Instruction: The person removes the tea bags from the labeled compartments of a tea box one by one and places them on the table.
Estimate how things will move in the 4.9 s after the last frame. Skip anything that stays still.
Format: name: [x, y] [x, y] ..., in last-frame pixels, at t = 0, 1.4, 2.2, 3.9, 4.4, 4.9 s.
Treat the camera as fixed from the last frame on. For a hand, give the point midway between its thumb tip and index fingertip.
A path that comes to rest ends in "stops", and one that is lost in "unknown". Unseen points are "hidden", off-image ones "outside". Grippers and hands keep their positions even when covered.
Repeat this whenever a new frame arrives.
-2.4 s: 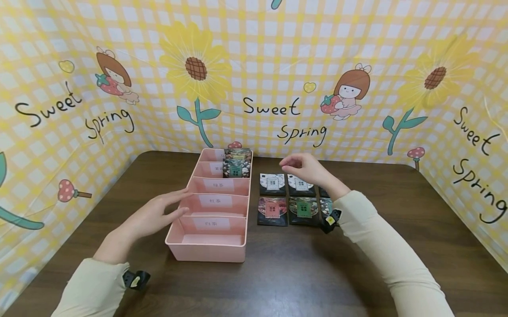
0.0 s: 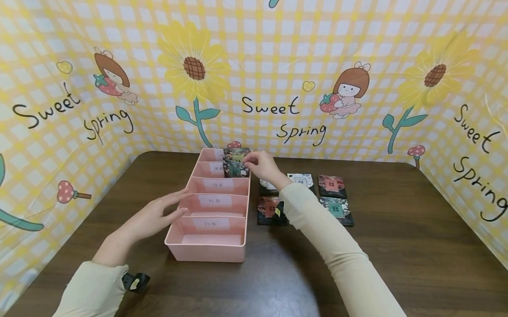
black tea bag with teal label: [236, 166] [239, 158] [254, 160] [274, 186] [277, 205] [274, 226]
right hand: [235, 163] [244, 149] [259, 150] [282, 175] [283, 193] [280, 212]

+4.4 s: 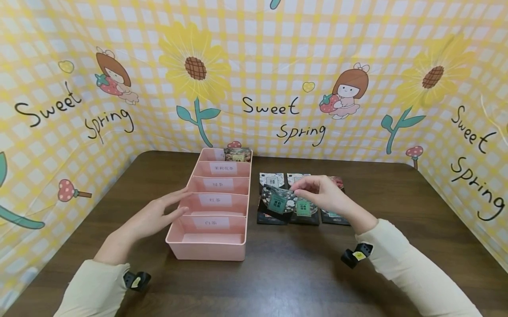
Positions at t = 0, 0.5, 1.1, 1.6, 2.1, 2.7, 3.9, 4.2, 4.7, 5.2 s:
black tea bag with teal label: [277, 203] [274, 225] [273, 240] stops
right hand: [284, 192] [280, 211] [277, 223] [274, 219] [274, 221] [274, 219] [265, 178] [261, 169] [255, 157] [247, 152]

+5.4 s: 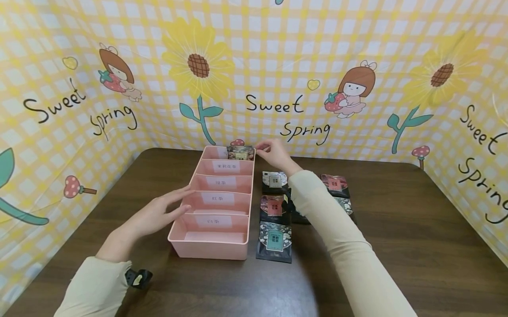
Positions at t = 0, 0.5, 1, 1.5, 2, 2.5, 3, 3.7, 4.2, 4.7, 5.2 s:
black tea bag with yellow label: [241, 154] [241, 154] [241, 154] [241, 154] [238, 154] [237, 154] [239, 153] [239, 144] [239, 144] [243, 147] [252, 151]
right hand: [248, 150] [246, 150] [244, 149] [242, 150] [241, 152] [239, 155] [241, 148] [246, 135] [246, 135] [251, 138] [261, 141]

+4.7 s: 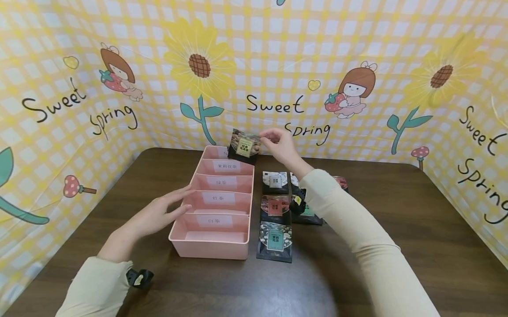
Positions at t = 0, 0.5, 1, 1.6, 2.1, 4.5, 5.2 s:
black tea bag with yellow label: [244, 147] [253, 151] [263, 157] [279, 170] [288, 182] [312, 234] [309, 242]
right hand: [252, 138] [262, 141] [273, 148] [289, 159] [298, 170] [318, 216] [313, 224]

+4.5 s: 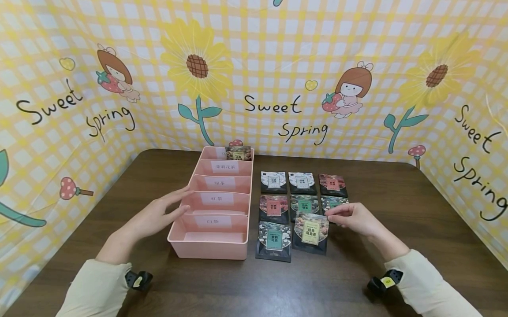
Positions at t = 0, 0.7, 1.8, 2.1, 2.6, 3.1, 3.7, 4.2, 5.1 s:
right hand: [317, 215] [311, 223] [311, 218] [307, 206] [288, 190] [272, 173] [260, 158] [252, 151] [243, 149]

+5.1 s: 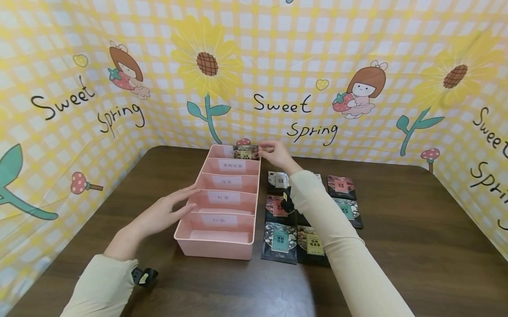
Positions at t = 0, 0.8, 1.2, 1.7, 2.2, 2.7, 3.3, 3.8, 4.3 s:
black tea bag with yellow label: [247, 153] [246, 153] [246, 154] [246, 152] [247, 147] [249, 142] [256, 140] [265, 142] [273, 148]
right hand: [251, 148] [247, 149] [246, 151] [246, 148] [248, 139] [253, 133] [261, 130] [270, 132] [278, 137]

